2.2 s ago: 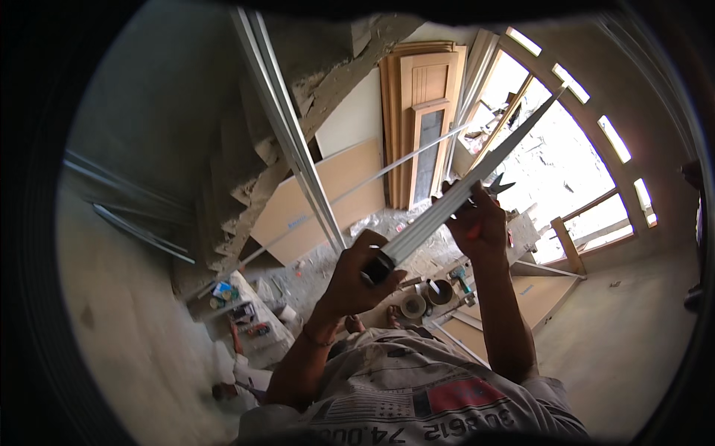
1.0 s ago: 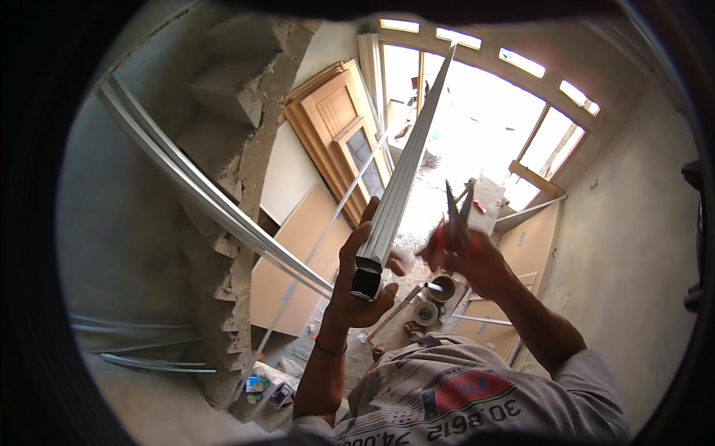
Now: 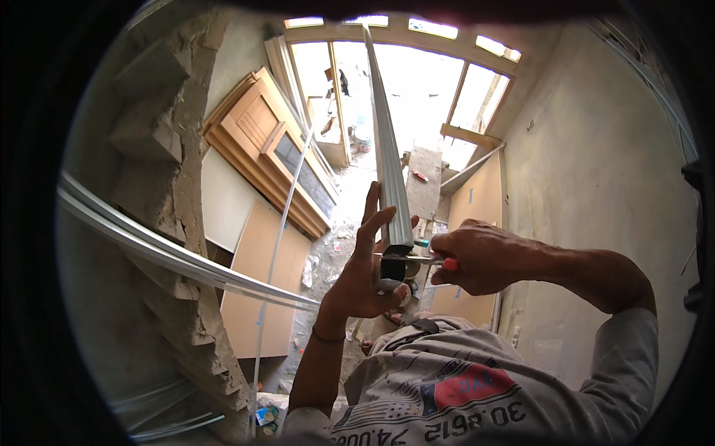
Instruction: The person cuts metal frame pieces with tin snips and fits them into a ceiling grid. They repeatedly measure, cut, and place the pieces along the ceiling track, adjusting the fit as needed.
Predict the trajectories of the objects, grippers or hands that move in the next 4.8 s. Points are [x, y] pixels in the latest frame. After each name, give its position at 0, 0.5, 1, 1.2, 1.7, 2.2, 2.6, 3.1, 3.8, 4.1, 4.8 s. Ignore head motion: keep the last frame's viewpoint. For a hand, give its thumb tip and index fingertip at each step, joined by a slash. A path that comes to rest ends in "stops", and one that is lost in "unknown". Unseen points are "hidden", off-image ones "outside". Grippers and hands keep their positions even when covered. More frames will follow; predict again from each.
red-handled tin snips: [433, 261] [436, 267] [440, 268] [469, 256] [350, 93] [206, 229] [237, 290] [286, 318] [284, 360] [271, 364] [253, 374]
square galvanized metal tube: [387, 151] [386, 146] [393, 139] [373, 137] [355, 108] [248, 160] [254, 276] [255, 314] [245, 360] [229, 393] [213, 408]
square galvanized metal tube: [392, 269] [395, 273] [394, 272] [362, 271] [361, 324] [301, 396] [297, 412] outside outside outside [217, 425]
left hand: [408, 284]/[387, 204] [419, 292]/[395, 211] [423, 287]/[402, 209] [400, 283]/[370, 209] [378, 353]/[301, 287] outside/[206, 440] [238, 438]/[236, 441] [212, 430]/[148, 430] [152, 399]/[103, 420] [118, 390]/[82, 418] unknown
right hand: [438, 283]/[454, 266] [435, 291]/[453, 276] [442, 289]/[450, 268] [457, 273]/[459, 253] [350, 109]/[339, 74] [219, 216]/[219, 186] [259, 288]/[244, 275] [286, 344]/[276, 318] [289, 382]/[273, 363] [278, 385]/[260, 367] [264, 391]/[242, 377]

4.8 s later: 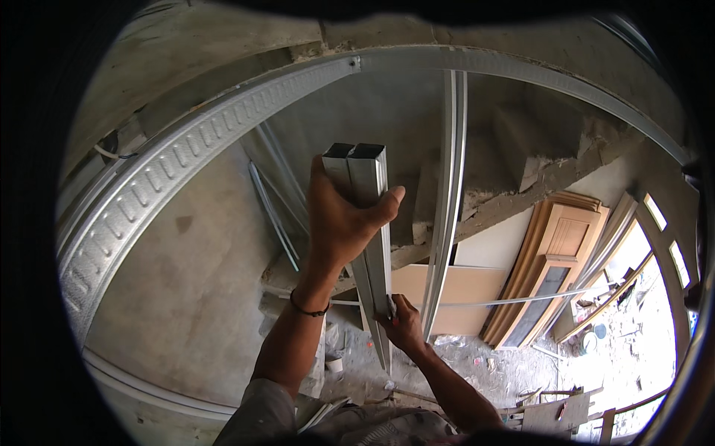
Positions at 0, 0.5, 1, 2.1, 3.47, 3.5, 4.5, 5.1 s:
red-handled tin snips: [392, 308] [394, 312] [421, 353] [519, 377] [509, 386] [518, 390] [633, 382] [653, 382]
square galvanized metal tube: [380, 279] [386, 287] [390, 317] [484, 380] [503, 375] [504, 376] [512, 398] [571, 403]
square galvanized metal tube: [363, 281] [370, 288] [384, 318] [481, 372] [488, 373] [482, 375] [446, 388] [435, 377]
left hand: [402, 191]/[359, 161] [414, 195]/[372, 167] [383, 203]/[349, 189] [194, 303]/[205, 295] [414, 407]/[423, 381] [409, 408]/[419, 383] [384, 398]/[398, 379] [381, 394]/[389, 373]
right hand: [376, 317]/[388, 299] [379, 322]/[390, 302] [418, 341]/[408, 349] [536, 366]/[522, 358] [509, 376]/[504, 380] [520, 377]/[516, 382] [626, 372]/[631, 378] [646, 367]/[643, 371]

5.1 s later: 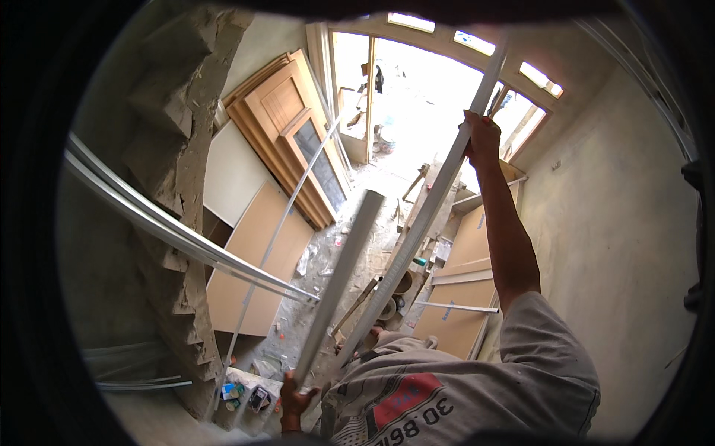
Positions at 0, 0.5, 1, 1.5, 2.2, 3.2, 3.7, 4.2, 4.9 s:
red-handled tin snips: [489, 115] [447, 147] [310, 257] [257, 248] [235, 259] [211, 251] [206, 232] [261, 335] [228, 346]
square galvanized metal tube: [430, 210] [388, 216] [307, 241] [254, 248] [237, 260] [219, 256] [222, 253] [235, 271] [235, 271]
square galvanized metal tube: [318, 329] [220, 428] outside outside outside outside outside [276, 393] outside
left hand: [319, 388]/[297, 373] [235, 402]/[233, 408] [247, 433]/[249, 438] [271, 435]/[275, 441] [288, 444]/outside [321, 445]/outside [318, 437]/[321, 443] [300, 404]/[292, 408] [211, 435]/outside
right hand: [465, 113]/[466, 118] [421, 144]/[429, 150] [291, 267]/[297, 259] [248, 266]/[252, 254] [233, 271]/[229, 258] [207, 257]/[211, 248] [200, 240]/[209, 232] [272, 348]/[265, 348] [230, 212]/[212, 205]

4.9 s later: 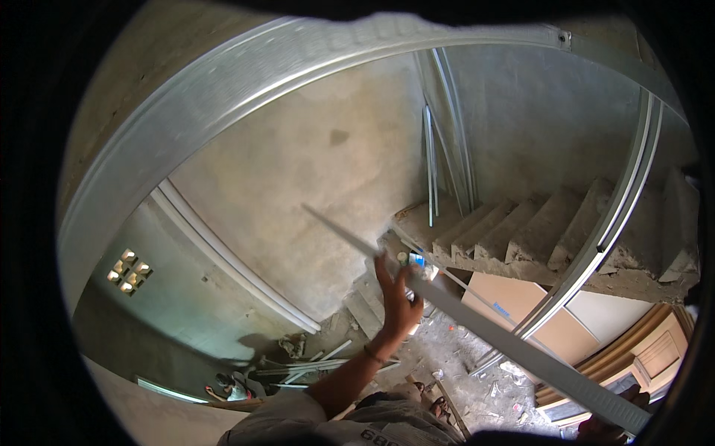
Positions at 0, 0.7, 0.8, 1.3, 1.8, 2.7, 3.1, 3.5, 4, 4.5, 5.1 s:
red-handled tin snips: [515, 353] [626, 344] [639, 348] [607, 266] [430, 244] [392, 311] [452, 291] [452, 291] [424, 297] [397, 286] [397, 293]
square galvanized metal tube: [430, 292] [369, 142] [359, 131] [351, 129] [261, 167] [177, 223] [140, 281] [96, 360] [78, 378] [78, 353] [74, 368]
left hand: [424, 285]/[415, 264] [326, 110]/[336, 108] [317, 100]/[324, 102] [284, 97]/[293, 92] [224, 135]/[237, 134] [166, 166]/[173, 161] [137, 207]/[143, 200] [112, 230]/[116, 224] [98, 242]/[103, 235] [91, 248]/[94, 239] [90, 248]/[93, 239]
right hand: [627, 427]/[634, 393] [641, 317]/[654, 261] [647, 296]/[660, 242] [507, 242]/[576, 182] [323, 285]/[373, 193] [315, 341]/[347, 274] [419, 305]/[430, 286] [425, 302]/[435, 287] [405, 310]/[412, 293] [388, 301]/[393, 297] [379, 300]/[384, 289]

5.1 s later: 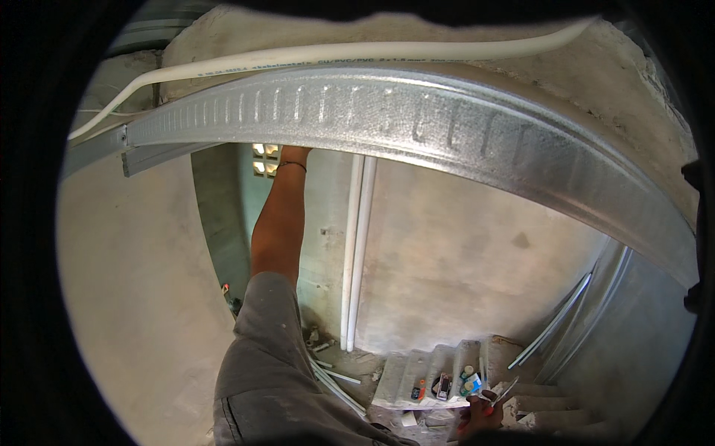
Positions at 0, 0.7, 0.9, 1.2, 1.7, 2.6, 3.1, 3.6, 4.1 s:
red-handled tin snips: [492, 406] [497, 406] [494, 408] [490, 434] outside outside outside outside outside
square galvanized metal tube: [168, 154] [265, 156] [276, 160] [309, 216] [380, 316] [484, 404] [425, 441] [454, 442] outside
left hand: [297, 109]/[307, 106] [304, 119]/[314, 115] [309, 128]/[319, 124] [324, 201]/[337, 200] [401, 307]/[418, 308] [464, 377]/[487, 389] [448, 421]/[459, 435] [476, 358]/[484, 381] outside
right hand: [475, 399]/[486, 394] [479, 408]/[485, 403] [474, 409]/[483, 402] [475, 430]/[482, 426] [477, 443]/[479, 439] outside outside outside outside

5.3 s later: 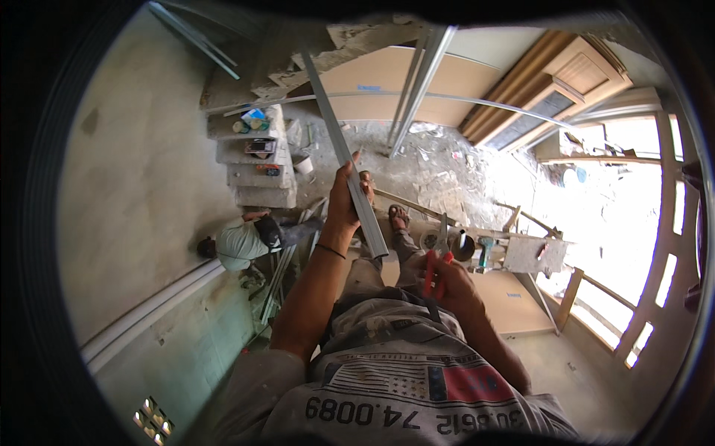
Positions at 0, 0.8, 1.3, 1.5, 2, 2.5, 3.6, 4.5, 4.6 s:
red-handled tin snips: [440, 259] [440, 272] [428, 282] [428, 276] [425, 277] [484, 208] [510, 234] [297, 39] [297, 55]
square galvanized metal tube: [341, 151] [359, 145] [360, 146] [364, 152] [359, 151] [333, 135] [347, 218] [215, 143] [215, 144]
left hand: [348, 164]/[359, 154] [387, 184]/[400, 183] [391, 188]/[396, 201] [397, 191]/[399, 204] [396, 199]/[396, 207] [421, 231]/[418, 231] [109, 209]/[115, 195] [196, 378]/[193, 363] [199, 366]/[197, 349]
right hand: [433, 256]/[419, 262] [424, 297]/[419, 285] [415, 305]/[414, 305] [420, 286]/[413, 294] [418, 286]/[420, 296] [475, 241]/[486, 213] [511, 245]/[514, 231] [289, 72]/[305, 48] [282, 91]/[306, 64]

